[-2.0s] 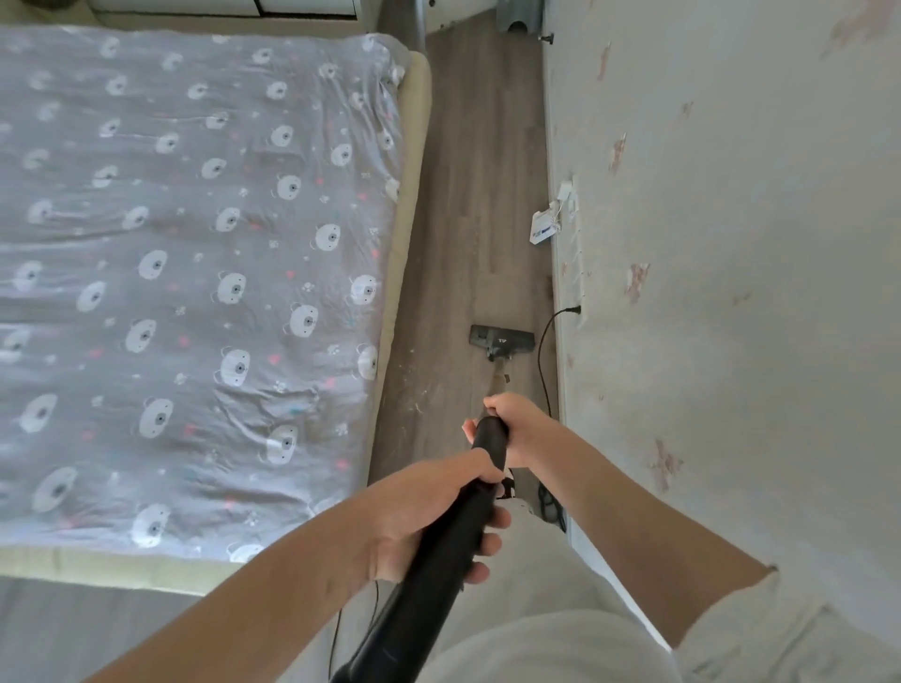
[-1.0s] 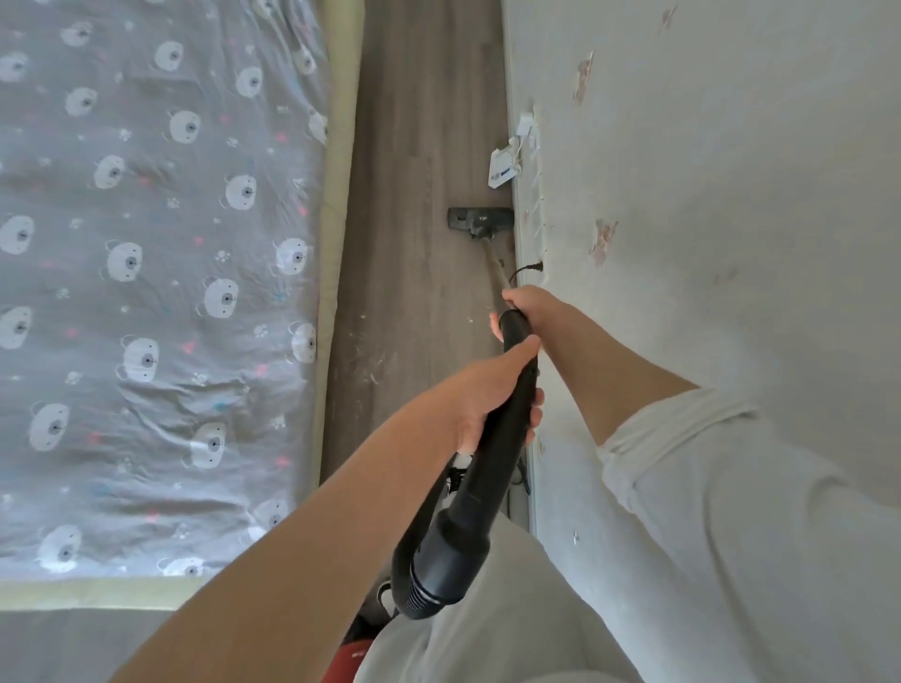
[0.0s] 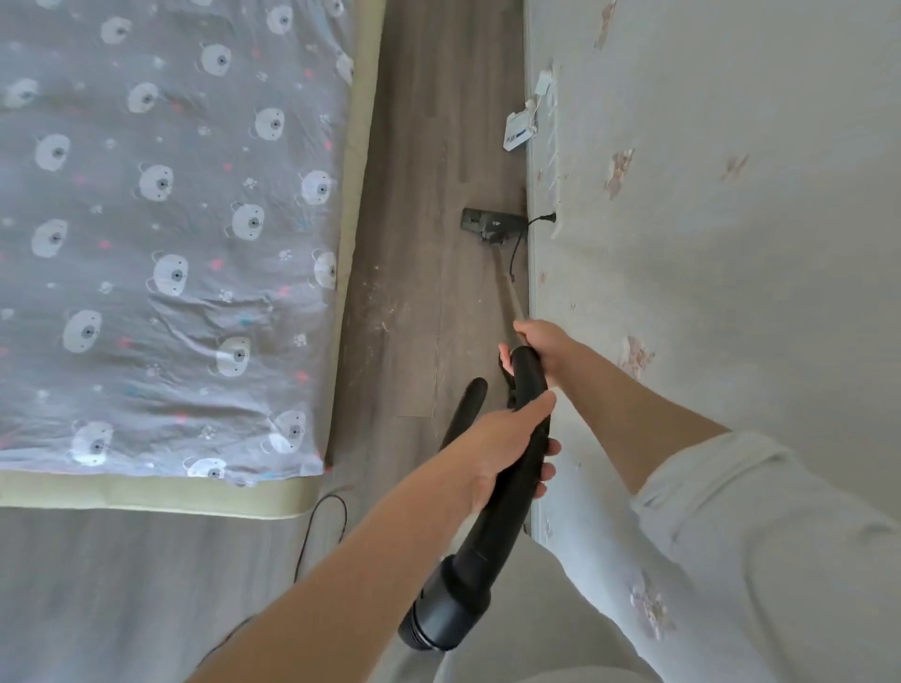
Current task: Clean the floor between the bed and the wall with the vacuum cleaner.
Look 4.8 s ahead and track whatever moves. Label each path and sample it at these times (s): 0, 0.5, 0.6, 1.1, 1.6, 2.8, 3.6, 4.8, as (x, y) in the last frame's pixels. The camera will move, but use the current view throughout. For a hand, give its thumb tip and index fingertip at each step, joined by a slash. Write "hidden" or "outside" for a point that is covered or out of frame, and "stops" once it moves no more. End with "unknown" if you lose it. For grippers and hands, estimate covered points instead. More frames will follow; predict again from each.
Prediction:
vacuum wand with black handle, hose and floor nozzle: (524, 353) (470, 343) (459, 377) (381, 574) (398, 322) (347, 651) (493, 554) outside
left hand: (559, 398)/(557, 434) (501, 378)/(507, 414) (489, 428)/(497, 461) outside (425, 352)/(436, 386) outside outside outside
right hand: (507, 326)/(508, 333) (453, 322)/(454, 327) (442, 353)/(446, 350) (361, 521)/(376, 503) (385, 302)/(394, 307) (350, 575)/(346, 590) (473, 492)/(470, 503) (437, 674)/(441, 661)

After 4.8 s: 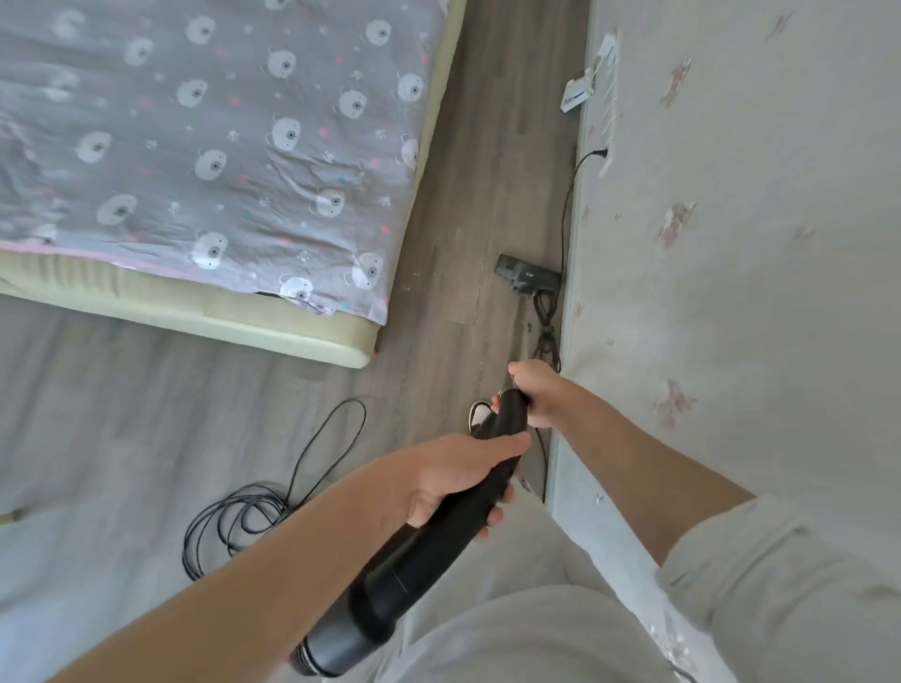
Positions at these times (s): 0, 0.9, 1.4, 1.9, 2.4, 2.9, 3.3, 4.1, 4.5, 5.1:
vacuum wand with black handle, hose and floor nozzle: (512, 396) (496, 324) (424, 431) (484, 330) (438, 433) (349, 638) (415, 447) (430, 515) (398, 660) (500, 471)
left hand: (529, 440)/(514, 478) (526, 355)/(524, 387) (445, 497)/(444, 531) (531, 352)/(534, 387) (470, 479)/(464, 518) outside (437, 491)/(435, 525) (442, 583)/(431, 618) outside (523, 525)/(513, 558)
right hand: (508, 373)/(508, 376) (482, 303)/(486, 316) (416, 397)/(418, 389) (464, 313)/(471, 320) (430, 401)/(425, 404) (356, 569)/(352, 586) (409, 412)/(409, 427) (433, 471)/(429, 473) (406, 586)/(399, 595) (494, 430)/(493, 437)

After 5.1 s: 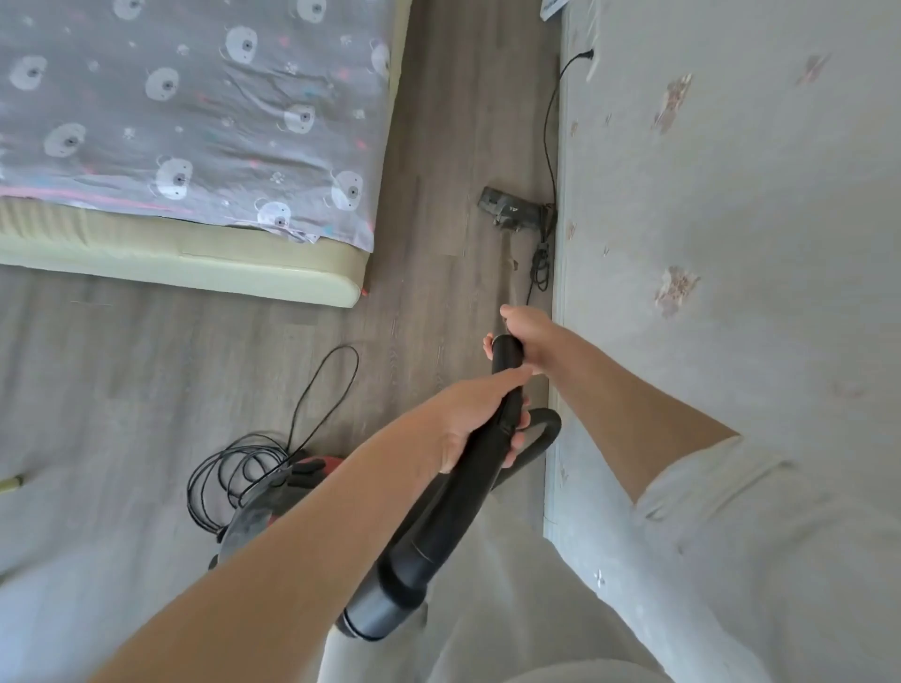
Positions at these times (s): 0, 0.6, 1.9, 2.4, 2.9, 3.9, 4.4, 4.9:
vacuum wand with black handle, hose and floor nozzle: (507, 342) (425, 378) outside (486, 604) outside outside outside outside
left hand: (536, 375)/(528, 410) (456, 415)/(461, 454) outside outside outside outside outside outside
right hand: (497, 313)/(497, 323) (409, 339)/(411, 346) (343, 601)/(341, 614) (470, 516)/(476, 522) outside (277, 627)/(269, 632) outside outside

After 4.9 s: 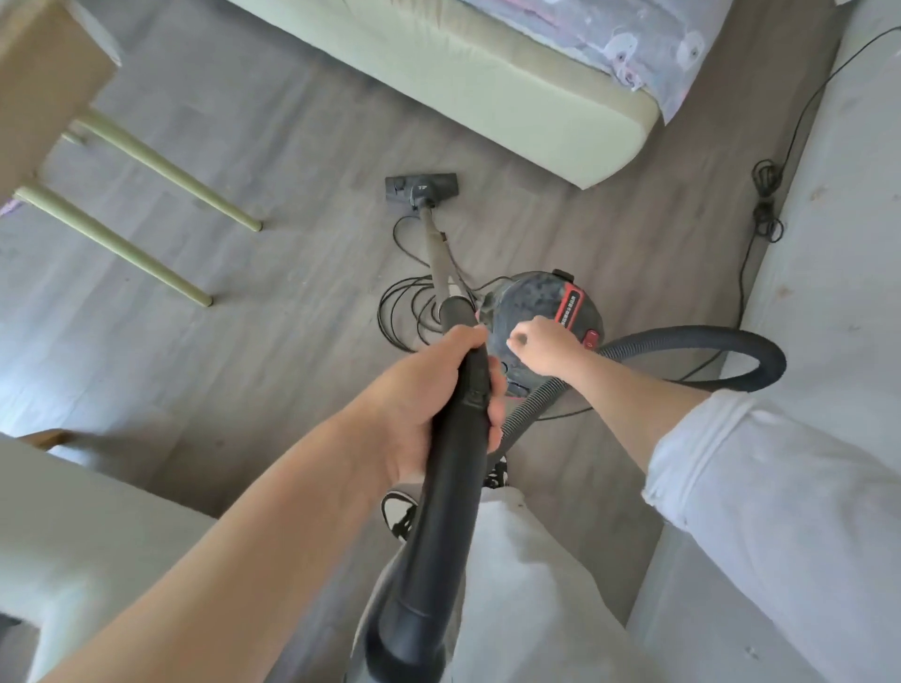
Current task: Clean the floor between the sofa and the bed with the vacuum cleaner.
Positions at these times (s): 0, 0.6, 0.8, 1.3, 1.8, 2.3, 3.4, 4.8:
vacuum wand with black handle, hose and floor nozzle: (455, 301) (512, 281) (518, 286) (532, 295) (512, 280) (466, 375) (593, 401) (390, 481)
red and gray vacuum canister: (543, 318) (546, 326) (557, 343) (617, 390) stops
left hand: (499, 340)/(501, 374) (538, 302)/(547, 342) (544, 305)/(551, 344) (556, 313)/(566, 353) (531, 296)/(543, 333) (509, 403)/(544, 463) (637, 414)/(657, 467) (428, 507)/(422, 556)
right hand: (514, 336)/(517, 345) (547, 349)/(551, 337) (568, 365)/(566, 354) (661, 419)/(655, 404) (585, 427)/(586, 444) (439, 349)/(447, 362) (657, 474)/(668, 485) (409, 563)/(400, 566)

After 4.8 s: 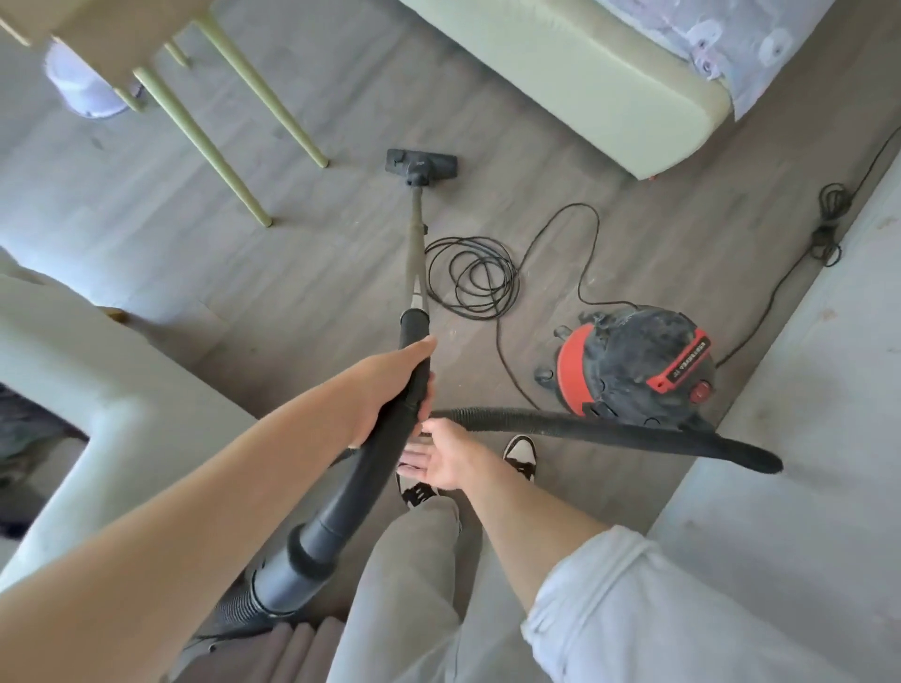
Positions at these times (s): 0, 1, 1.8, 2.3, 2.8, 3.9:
vacuum wand with black handle, hose and floor nozzle: (415, 314) (436, 352) (301, 664) (376, 614) (570, 431) (344, 574)
black power cord: (472, 276) (472, 276) (472, 276) (472, 276) (629, 281) (522, 416)
left hand: (443, 347)/(430, 383) (467, 385)/(463, 439) unknown
right hand: (411, 434)/(402, 439) (422, 316)/(416, 320) (269, 608)/(283, 583) (366, 535)/(370, 509) (540, 379)/(545, 379) (378, 492)/(376, 489)

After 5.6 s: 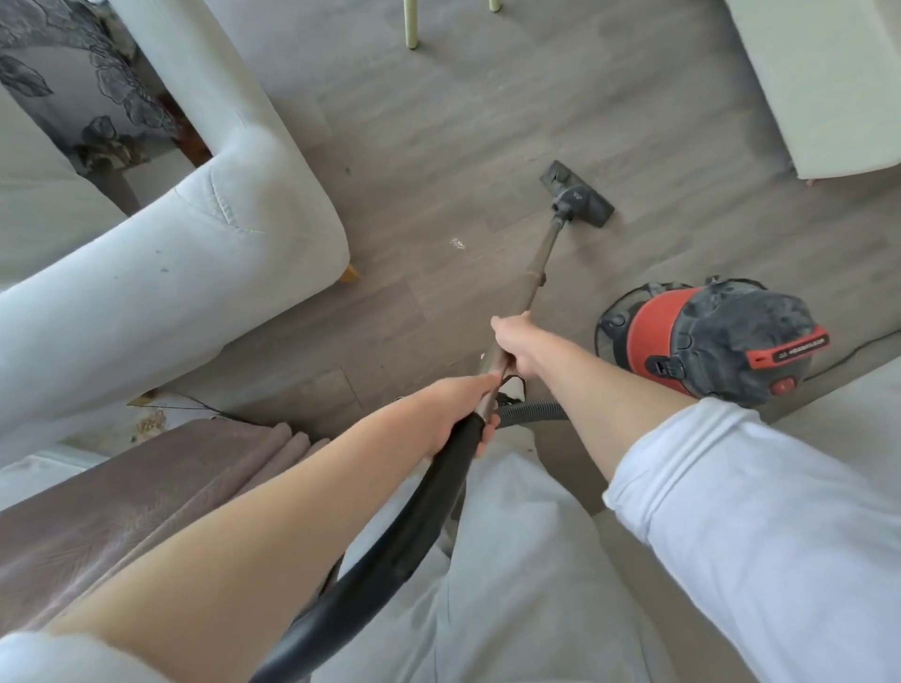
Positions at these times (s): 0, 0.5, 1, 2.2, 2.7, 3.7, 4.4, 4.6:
vacuum wand with black handle, hose and floor nozzle: (487, 399) (365, 475) (398, 454) (503, 474) (507, 542) (503, 572) (490, 438) (504, 384)
left hand: (506, 376)/(494, 412) (376, 487)/(374, 538) (407, 475)/(405, 528) (518, 503)/(540, 546) (522, 584)/(542, 645) (532, 646)/outside (502, 464)/(530, 507) (524, 416)/(547, 453)

